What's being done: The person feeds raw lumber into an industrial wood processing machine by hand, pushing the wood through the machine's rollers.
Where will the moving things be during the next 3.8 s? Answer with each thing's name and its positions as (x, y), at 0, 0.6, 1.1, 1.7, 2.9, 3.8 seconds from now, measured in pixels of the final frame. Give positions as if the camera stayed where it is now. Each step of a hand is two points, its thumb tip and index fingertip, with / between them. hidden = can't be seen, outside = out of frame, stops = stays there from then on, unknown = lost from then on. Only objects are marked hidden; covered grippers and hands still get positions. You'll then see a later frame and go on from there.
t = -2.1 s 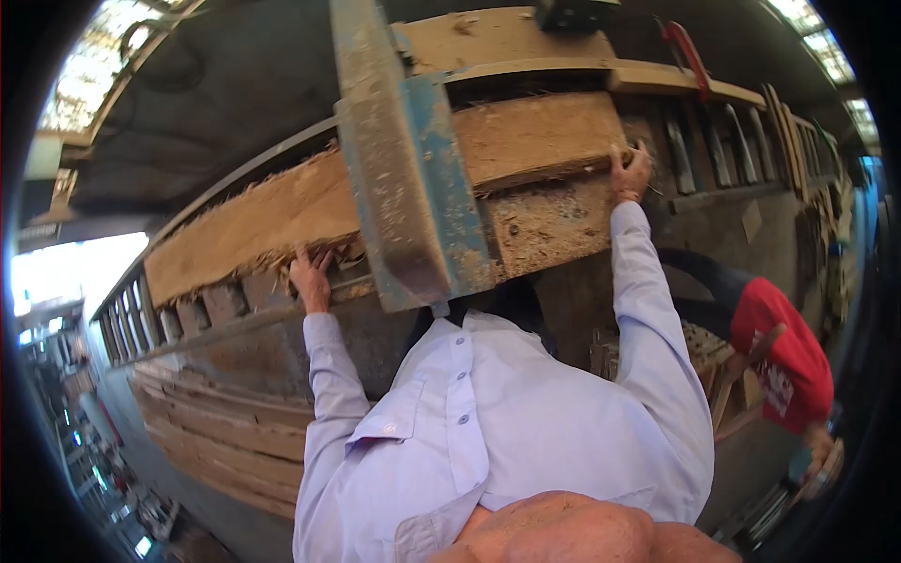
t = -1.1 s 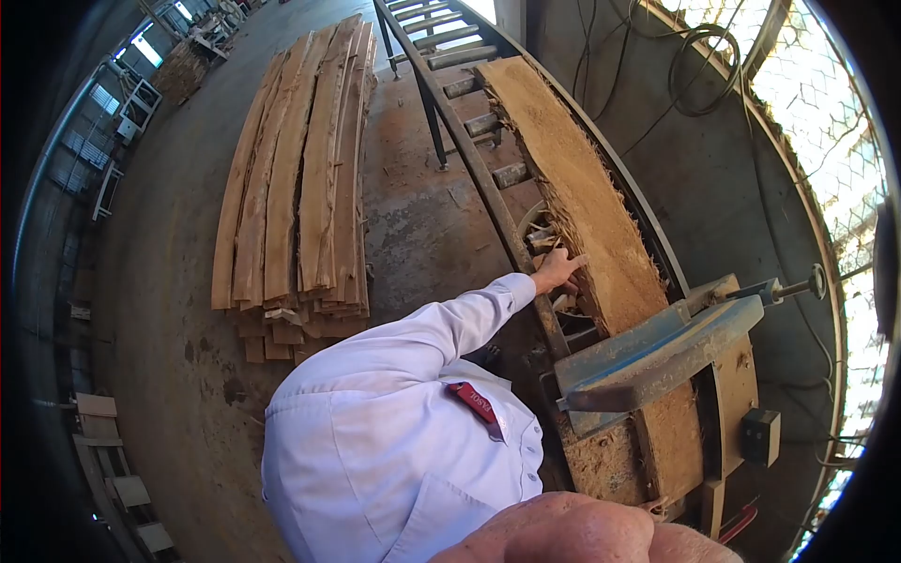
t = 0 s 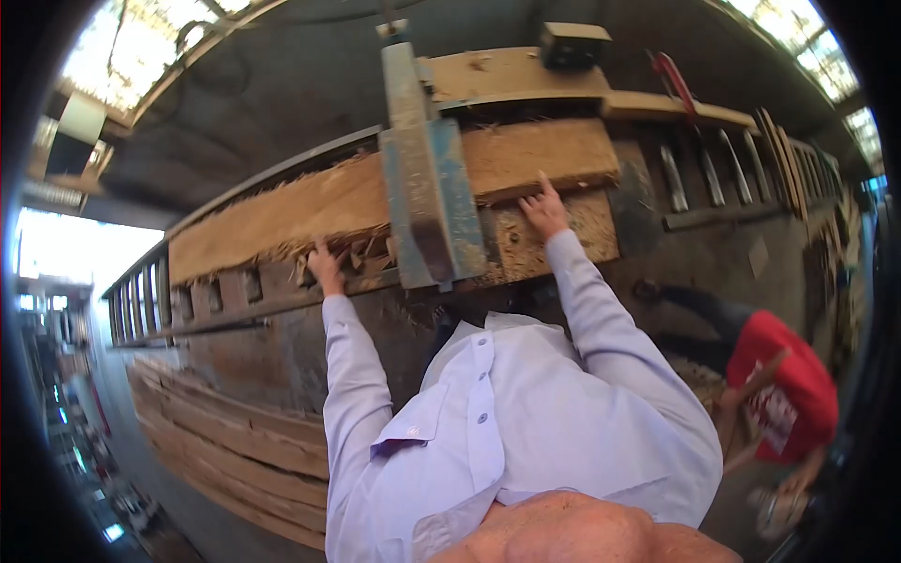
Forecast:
wide bark-edged plank: (352, 197) (282, 221) (290, 225) (350, 207) (458, 162) (371, 196)
short cut wood board: hidden (615, 189) (715, 183) stops
left hand: (319, 234)/(331, 241) (318, 236)/(325, 240) (317, 235)/(328, 239) (380, 250)/(389, 264) (364, 221)/(370, 235) (324, 236)/(341, 241)
right hand: (545, 182)/(539, 180) (643, 202)/(643, 201) (636, 210)/(654, 197) (619, 203)/(640, 188) (606, 168)/(625, 161) unknown

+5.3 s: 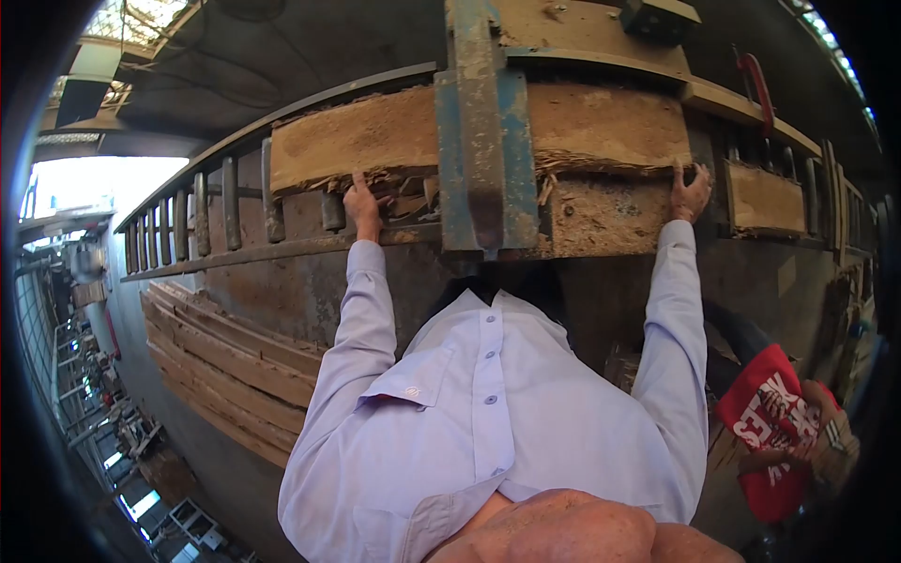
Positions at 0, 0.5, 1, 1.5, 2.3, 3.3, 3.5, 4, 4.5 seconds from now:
wide bark-edged plank: (422, 134) (428, 129) (413, 126) (337, 136) (376, 153) (536, 143) (581, 144) (618, 130) (609, 124)
short cut wood board: hidden hidden hidden (711, 191) (782, 207) stops
left hand: (355, 171)/(373, 183) (353, 167)/(370, 183) (354, 167)/(371, 177) (343, 165)/(358, 180) (384, 175)/(388, 174) (356, 170)/(359, 165) (402, 171)/(408, 165) (425, 177)/(428, 169) (418, 174)/(421, 166)
right hand: (677, 163)/(699, 164) (688, 188)/(688, 185) (613, 152)/(609, 154) (736, 210)/(729, 207) (639, 207)/(633, 198) (605, 198)/(628, 187) (647, 184)/(670, 183) (685, 162)/(706, 165) (685, 157)/(706, 161)

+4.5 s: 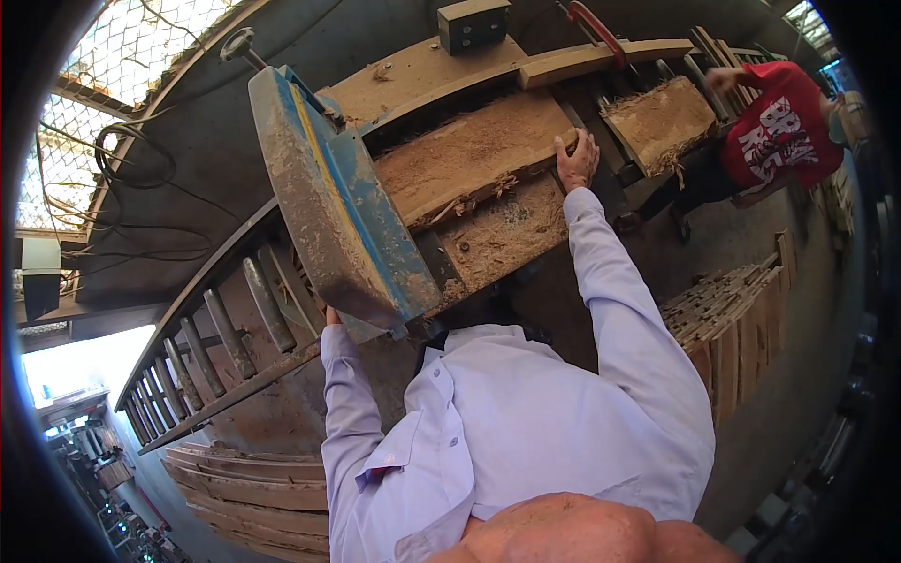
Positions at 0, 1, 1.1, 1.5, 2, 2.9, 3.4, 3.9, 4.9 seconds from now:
wide bark-edged plank: (465, 158) (465, 157) (469, 157) (465, 161) (474, 165) (496, 164) (502, 166) (445, 204) (446, 199)
small wood scrap: hidden (344, 387) (376, 394) (400, 383) (405, 375) (425, 387) (432, 391) (421, 394) (430, 402)
left hand: (332, 286)/(333, 278) (334, 381)/(336, 381) (369, 385)/(371, 385) (401, 375)/(402, 377) (407, 369)/(409, 370) (426, 382)/(429, 384) (430, 387)/(435, 387) (421, 390)/(426, 391) (428, 398)/(428, 401)
right hand: (556, 139)/(580, 129) (548, 136)/(575, 127) (550, 136)/(575, 127) (555, 140)/(575, 132) (558, 146)/(579, 137) (594, 165)/(606, 157) (550, 168)/(541, 173) (460, 235)/(457, 227) (461, 234)/(468, 217)

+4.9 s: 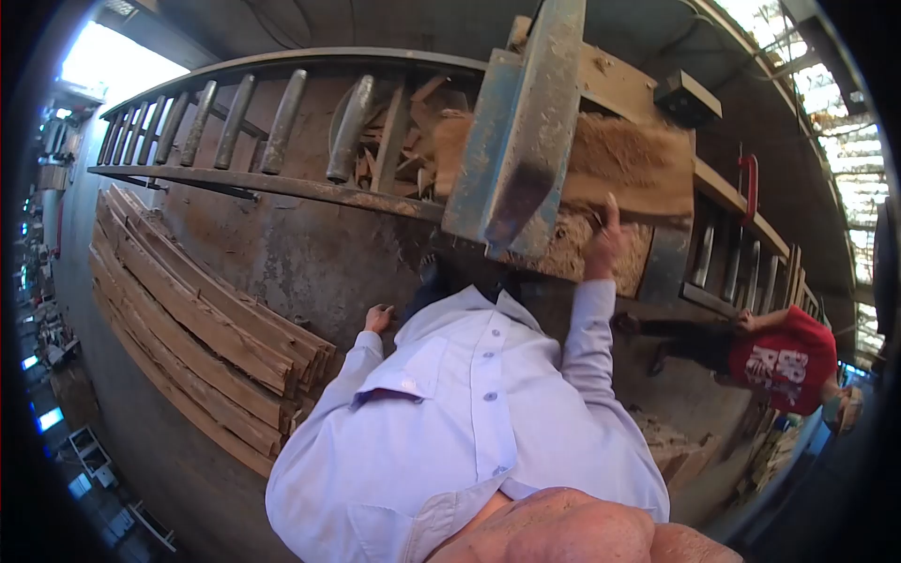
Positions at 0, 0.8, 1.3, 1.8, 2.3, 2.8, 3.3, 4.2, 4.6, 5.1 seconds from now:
wide bark-edged plank: (605, 166) (630, 177) (670, 232) (697, 267) (697, 267) hidden hidden hidden hidden hidden
small wood scrap: (387, 310) (394, 314) (396, 293) (432, 330) (447, 389) (448, 448) (436, 457) (343, 475) (296, 460) hidden
left hand: (390, 305)/(384, 308) (401, 308)/(396, 311) (403, 289)/(399, 292) (440, 331)/(438, 336) (451, 387)/(454, 389) (447, 444)/(453, 445) (432, 455)/(438, 453) (336, 474)/(342, 469) (288, 457)/(293, 452) (279, 445)/(287, 443)
right hand: (608, 196)/(614, 192) (651, 213)/(652, 212) (703, 278)/(701, 273) (654, 294)/(637, 296) (559, 336)/(557, 328) (526, 355)/(526, 348) (478, 380)/(482, 373) (389, 357)/(388, 354) (407, 404)/(406, 397) (357, 438)/(364, 435)

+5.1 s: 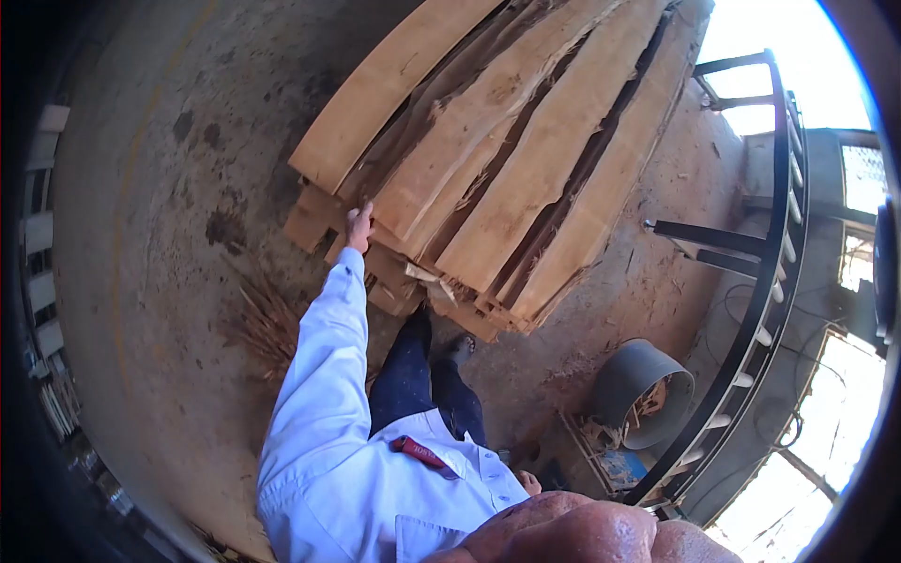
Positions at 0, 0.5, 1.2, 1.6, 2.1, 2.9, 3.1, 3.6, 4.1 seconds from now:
long narrow bark-edged plank: (472, 120) (492, 88) (635, 215) (638, 343) (606, 406) (663, 364) (668, 360) (643, 365) (633, 401)
left hand: (371, 202)/(368, 209) (381, 200)/(374, 202) (520, 401)/(522, 391) (529, 498)/(524, 491) (573, 441)/(570, 444) (679, 328)/(668, 318) (685, 335)/(674, 324) (648, 389)/(637, 381) (633, 405)/(624, 394)
right hand: (525, 471)/(522, 470) (516, 441)/(513, 439) (540, 408)/(519, 391) (553, 483)/(548, 473) (555, 534)/(551, 523) (585, 537)/(576, 531) (585, 539)/(574, 533) (565, 526)/(550, 528) (553, 536)/(537, 537)

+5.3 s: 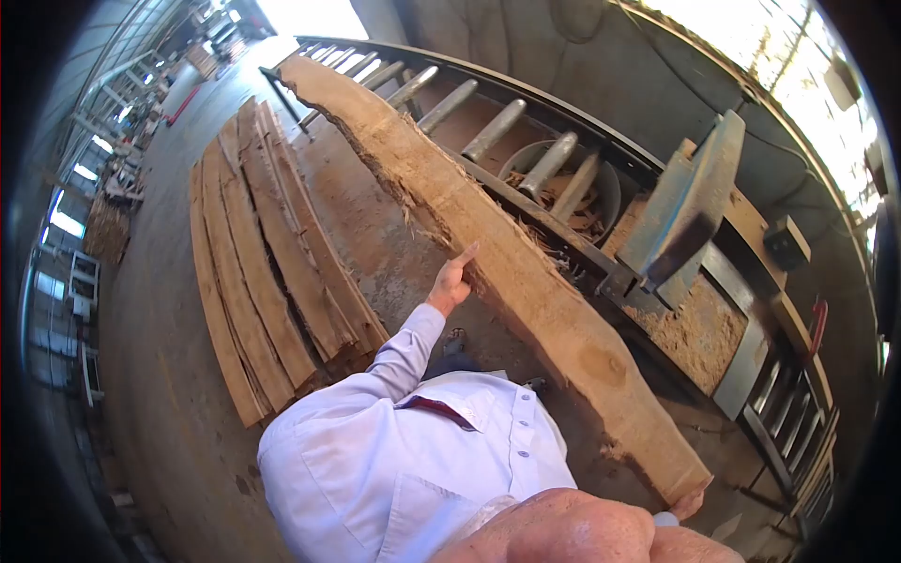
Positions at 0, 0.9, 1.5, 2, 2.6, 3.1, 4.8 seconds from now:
long narrow bark-edged plank: (486, 239) (602, 228) (613, 173) (623, 144) (616, 140) (566, 132) (544, 126)
left hand: (474, 247)/(479, 240) (500, 164)/(501, 169) (539, 144)/(534, 149) (576, 134)/(565, 149) (573, 143)/(567, 154) (578, 156)/(572, 169) (576, 183)/(569, 182)
right hand: (709, 480)/(698, 478) (737, 378)/(714, 371) (773, 329)/(750, 322) (748, 306)/(754, 315) (756, 305)/(763, 314) (758, 330)/(766, 341) (679, 279)/(687, 260)

